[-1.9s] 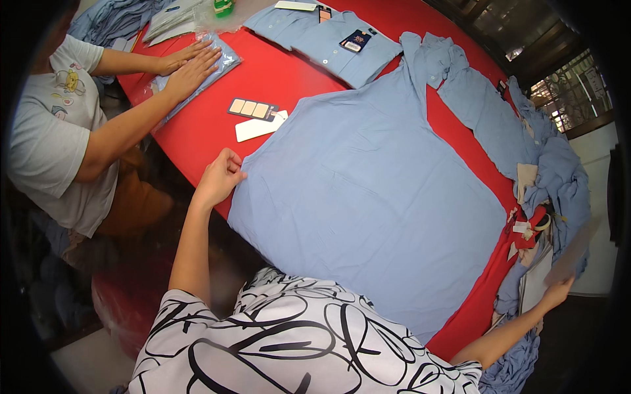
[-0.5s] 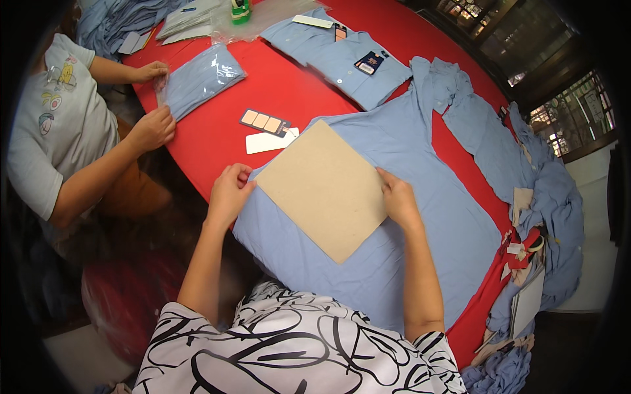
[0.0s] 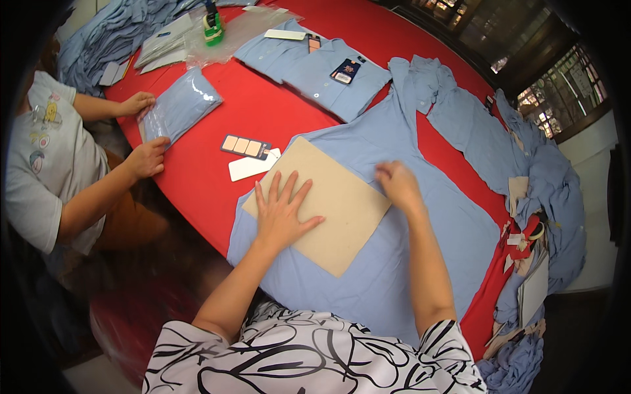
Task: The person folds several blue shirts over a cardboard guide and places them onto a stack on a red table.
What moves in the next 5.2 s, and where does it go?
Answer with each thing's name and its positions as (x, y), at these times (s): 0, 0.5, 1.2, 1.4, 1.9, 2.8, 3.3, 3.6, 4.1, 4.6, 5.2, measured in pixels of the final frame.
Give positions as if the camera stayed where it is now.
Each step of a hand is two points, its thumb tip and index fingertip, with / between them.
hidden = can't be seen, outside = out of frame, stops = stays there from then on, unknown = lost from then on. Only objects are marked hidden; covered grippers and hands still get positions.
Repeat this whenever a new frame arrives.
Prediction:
light blue shirt with hang tags: (380, 241) (364, 233) (366, 247) (365, 249) (378, 270) (357, 264) (363, 267) (360, 266) (364, 247) (384, 254) (386, 253)
cardboard folding sheet: (317, 205) (302, 211) (274, 180) (275, 174) (282, 169) (277, 169) (297, 225) (289, 220) (289, 154) (287, 151) (281, 147)
left hand: (322, 219)/(309, 182) (310, 218)/(298, 185) (294, 205)/(312, 184) (293, 204)/(302, 193) (292, 212)/(294, 201) (294, 219)/(302, 196) (300, 225)/(304, 194) (298, 194)/(301, 194) (293, 194)/(294, 176) (297, 184)/(296, 175) (284, 175)/(288, 168)
right hand: (383, 172)/(385, 160) (372, 157)/(364, 144) (457, 227)/(456, 209) (472, 256)/(472, 245) (463, 314)/(469, 303) (364, 255)/(373, 245) (418, 265)/(430, 255) (277, 306)/(275, 294) (399, 259)/(409, 257) (447, 332)/(449, 331) (472, 296)/(477, 294)

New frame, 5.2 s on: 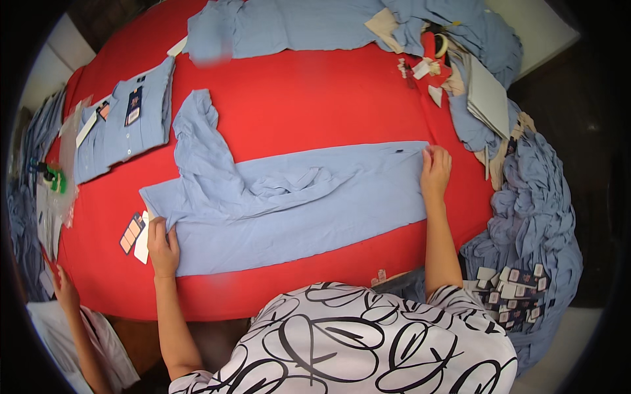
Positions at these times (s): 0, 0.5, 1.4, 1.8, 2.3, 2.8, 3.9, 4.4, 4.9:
light blue shirt with hang tags: (291, 202) (268, 203) (274, 204) (275, 205) (280, 201) (297, 206) (256, 212) (226, 222) (204, 219)
cardboard folding sheet: (150, 212) (149, 203) (150, 198) (150, 198) (150, 198) (150, 198) (150, 198) (150, 198) (150, 218)
left hand: (170, 227)/(166, 220) (175, 223)/(169, 219) (182, 215)/(174, 201) (174, 209)/(174, 201) (172, 209)/(171, 202) (177, 208)/(177, 196) (258, 227)/(256, 215) (293, 203)/(279, 182) (166, 237)/(160, 241)
right hand: (423, 153)/(427, 147) (255, 108)/(255, 102) (315, 225)/(305, 214) (313, 218)/(310, 208) (275, 255)/(256, 239) (415, 184)/(430, 174) (347, 189)/(352, 177) (355, 193)/(334, 192) (291, 194)/(281, 168)

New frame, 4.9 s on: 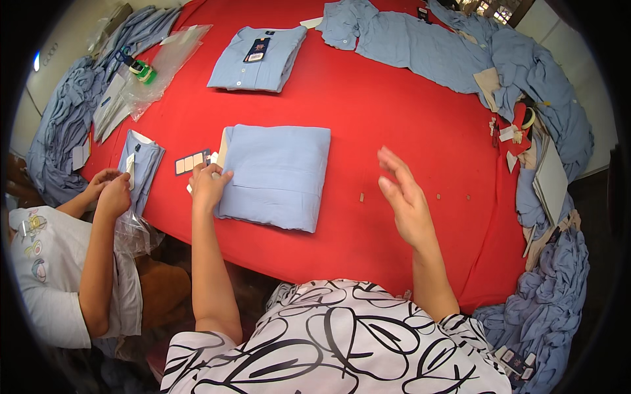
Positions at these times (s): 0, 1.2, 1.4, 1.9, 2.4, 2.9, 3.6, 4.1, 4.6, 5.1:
light blue shirt with hang tags: (274, 175) (377, 182) (380, 174) (384, 170) (383, 170) (384, 171) (383, 178) (382, 180) (449, 254) (423, 229)
cardboard folding sheet: (223, 151) (351, 227) (370, 223) (366, 221) (363, 220) (366, 222) (360, 229) (361, 230) (416, 207) (461, 186)
left hand: (230, 174)/(221, 175) (348, 230)/(344, 233) (340, 221)/(337, 213) (333, 197)/(327, 187) (332, 196)/(328, 190) (336, 196)/(329, 191) (336, 198)/(326, 198) (335, 202)/(324, 183) (400, 185)/(416, 160) (428, 159)/(430, 153)
right hand: (380, 180)/(377, 157) (346, 179)/(353, 151) (384, 176)/(390, 153) (410, 220)/(419, 211) (407, 220)/(413, 216) (407, 219)/(412, 220) (397, 222)/(407, 230) (398, 225)/(416, 226) (507, 277)/(500, 258) (469, 219)/(473, 209)

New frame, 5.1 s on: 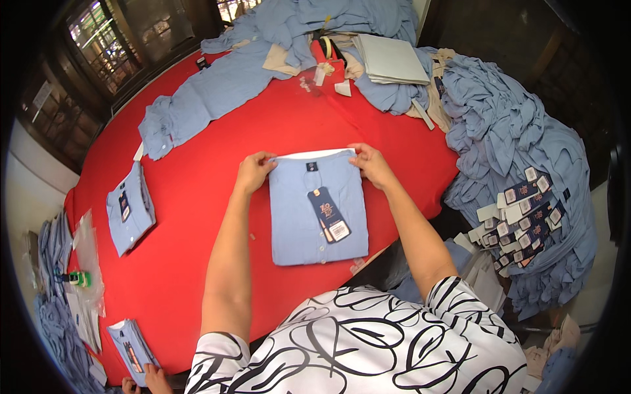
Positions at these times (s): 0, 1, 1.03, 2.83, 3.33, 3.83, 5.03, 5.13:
light blue shirt with hang tags: (317, 210) (404, 151) (405, 145) stops
cardboard folding sheet: (313, 154) (376, 118) stops
left hand: (275, 164)/(274, 157) (355, 137)/(348, 133) (352, 140)/(345, 134) (234, 267)/(224, 256) unknown
right hand: (350, 163)/(347, 153) (384, 117)/(392, 107) (391, 113)/(397, 105) (328, 244)/(332, 242) unknown

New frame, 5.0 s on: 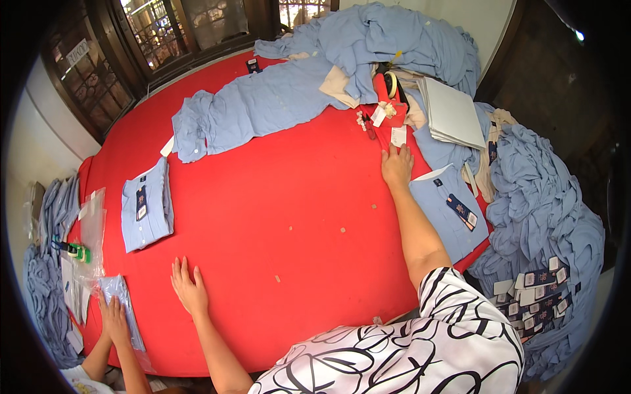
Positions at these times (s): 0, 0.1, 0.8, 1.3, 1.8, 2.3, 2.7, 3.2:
right hand: (384, 152)/(393, 143) (384, 152)/(393, 143) (384, 152)/(395, 144) (383, 152)/(396, 143) (384, 148)/(391, 137) (367, 132)/(372, 128) stops

